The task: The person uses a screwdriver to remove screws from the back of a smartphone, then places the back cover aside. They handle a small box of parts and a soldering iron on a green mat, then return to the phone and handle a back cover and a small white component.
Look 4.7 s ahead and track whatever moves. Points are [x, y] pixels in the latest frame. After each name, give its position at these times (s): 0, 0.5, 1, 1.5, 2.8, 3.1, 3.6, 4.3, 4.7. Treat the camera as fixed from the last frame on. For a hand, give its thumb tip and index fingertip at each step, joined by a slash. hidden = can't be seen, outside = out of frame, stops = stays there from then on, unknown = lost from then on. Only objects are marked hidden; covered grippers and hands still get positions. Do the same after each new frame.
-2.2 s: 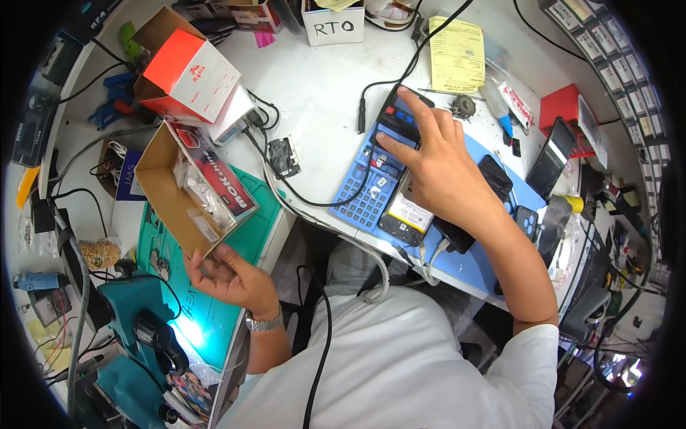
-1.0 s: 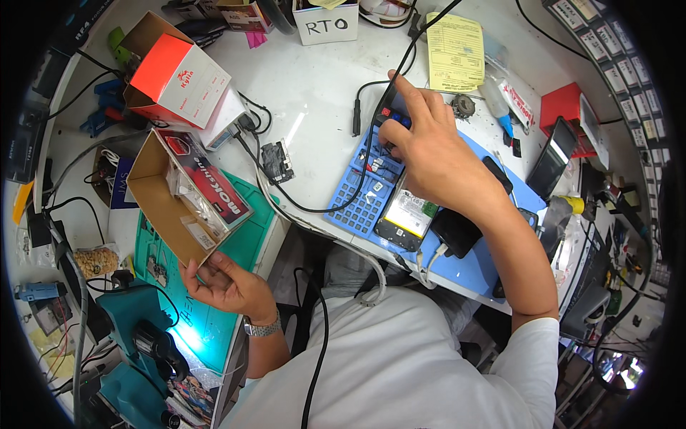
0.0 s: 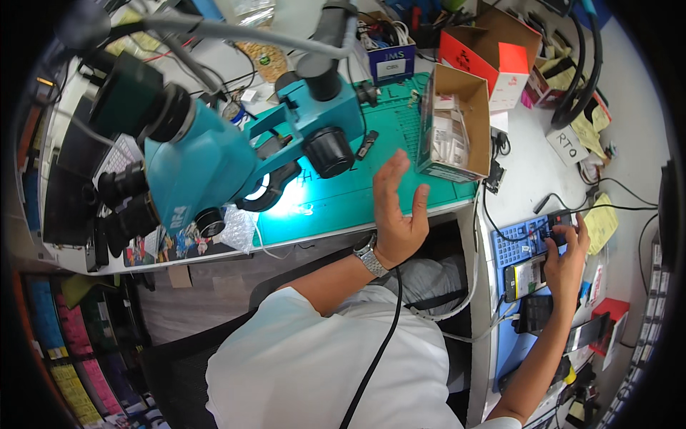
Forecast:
open MOKshine cardboard parts box: [456, 122] [456, 122] [453, 124] [548, 163] [526, 197] stops
teal stereo microscope: [195, 163] [195, 163] [226, 152] [431, 166] [538, 107] [541, 112] [542, 112] [551, 131] [551, 131]
clear bubble wrap bags: [238, 227] [238, 227] [238, 227] [238, 227] [219, 153] [199, 161] [194, 172] stops
left hand: [421, 188]/[405, 161] [177, 236]/[157, 224] [195, 210]/[188, 174] [318, 236]/[324, 180] [228, 186]/[206, 155] [217, 177]/[185, 155] [269, 133]/[274, 112] [305, 136]/[299, 94] [286, 128]/[288, 101]
right hand: [555, 241]/[560, 229] [543, 228]/[549, 222] [463, 169]/[473, 157] [546, 196]/[557, 182] [577, 192]/[618, 190] [584, 192]/[619, 190] [587, 192]/[617, 193] [378, 159]/[381, 142] [379, 159]/[385, 145]

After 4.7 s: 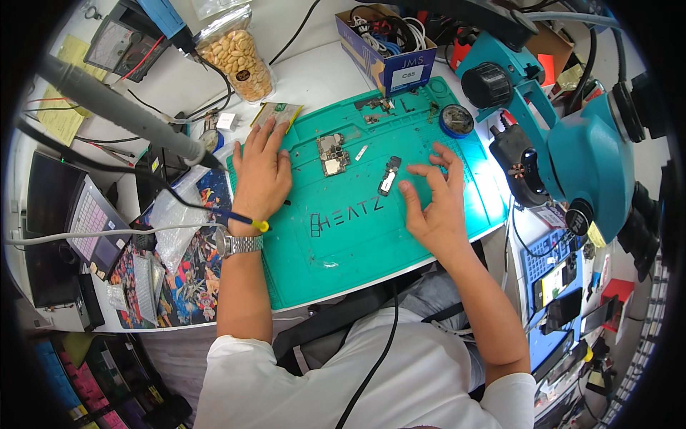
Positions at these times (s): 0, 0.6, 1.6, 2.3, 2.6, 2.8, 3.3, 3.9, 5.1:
left hand: [282, 155]/[281, 121] [263, 134]/[262, 132] [233, 150]/[246, 132] [237, 151]/[236, 138] [229, 161]/[242, 152] [233, 166]/[246, 156] [272, 153]/[289, 138] [250, 155]/[265, 145] [340, 177]/[332, 134]

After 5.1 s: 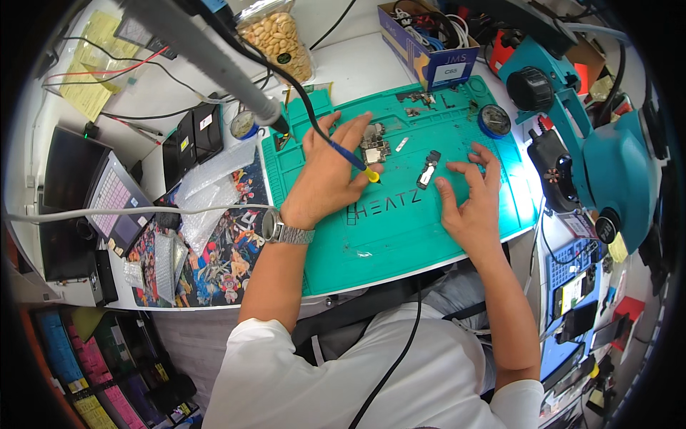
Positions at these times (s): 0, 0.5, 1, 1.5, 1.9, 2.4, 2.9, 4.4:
phone circuit board with metal shields: [374, 144] [319, 123] [279, 124] [284, 135] stops
left hand: [377, 167]/[371, 124] [300, 109]/[296, 116] [285, 125]/[269, 121] [278, 126]/[258, 114] [270, 112]/[274, 115] [254, 119]/[264, 134] [287, 114]/[273, 135] [271, 112]/[275, 119]

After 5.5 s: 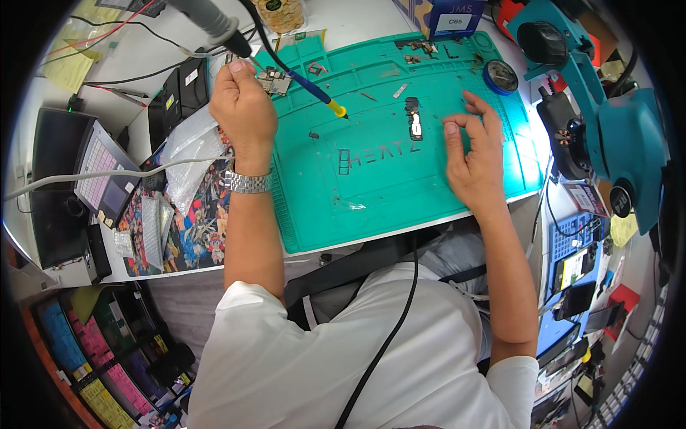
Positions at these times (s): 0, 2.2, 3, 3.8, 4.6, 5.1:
left hand: [236, 62]/[254, 75] [410, 156]/[407, 153] [416, 153]/[377, 161] [398, 139]/[363, 157] [328, 158]/[342, 135] [344, 142]/[348, 119]
right hand: [451, 126]/[449, 120] [457, 126]/[462, 122] [450, 127]/[456, 122] [447, 126]/[453, 123] [434, 124]/[436, 133] [519, 370]/[505, 355]

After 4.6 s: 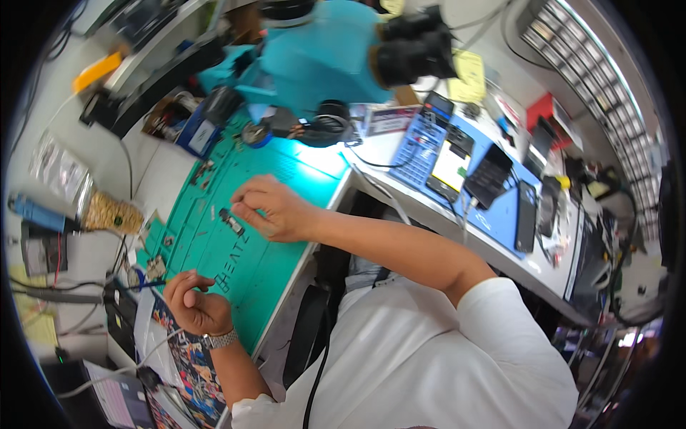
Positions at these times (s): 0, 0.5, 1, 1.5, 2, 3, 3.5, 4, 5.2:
open MOKshine cardboard parts box: [392, 114] [392, 114] [392, 114] [392, 114] [392, 84] [402, 102] [404, 98] [406, 98] [414, 101]
left hand: [189, 295]/[193, 275] [187, 281]/[187, 264] [288, 262]/[288, 244] [411, 147]/[395, 103] [394, 122]/[394, 113] [392, 141]/[388, 127] [395, 139]/[386, 116] [402, 148]/[393, 125] [411, 137]/[402, 115]
right hand: [237, 215]/[248, 216] [405, 315]/[403, 309] [590, 326]/[552, 340] [595, 262]/[573, 270] [596, 243]/[584, 246] [568, 283]/[564, 290] [547, 280]/[558, 280] [580, 272]/[586, 278] [570, 297]/[577, 305]

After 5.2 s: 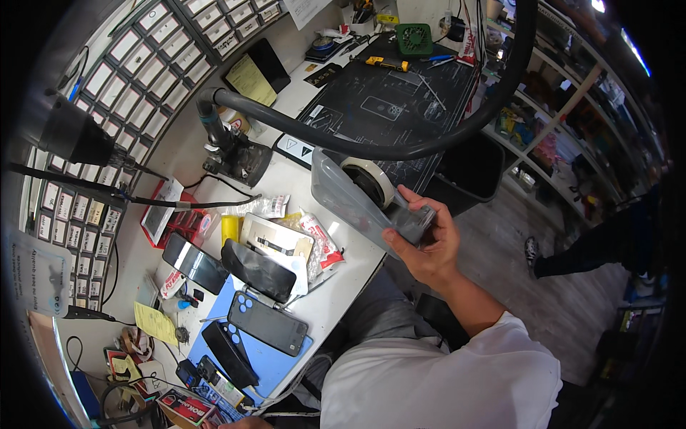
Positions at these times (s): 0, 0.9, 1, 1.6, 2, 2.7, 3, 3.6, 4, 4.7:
gray tape dispenser: [368, 202] [419, 102] [407, 106] [395, 114] stops
silver-white glue tube: [260, 205] [260, 205] [260, 205] [260, 205] [260, 205] [256, 203] [284, 197] [335, 160] stops
red and white glue tube: [320, 238] [320, 238] [320, 238] [320, 238] [320, 238] [320, 238] [320, 238] [320, 238] [324, 197] [323, 178]
small yellow bottle with nozzle: [230, 227] [230, 227] [230, 227] [230, 227] [230, 227] [230, 227] [230, 227] [230, 227] [230, 227] [267, 219]
left hand: [212, 414]/[199, 414] outside/[210, 428] stops
right hand: [387, 235]/[411, 205] [434, 116]/[458, 104] [432, 115]/[457, 106] [390, 121]/[396, 114] [380, 120]/[383, 113] [274, 200]/[254, 192] [320, 186]/[288, 188] [328, 217]/[326, 197] [324, 186]/[327, 167] [283, 223]/[275, 204]

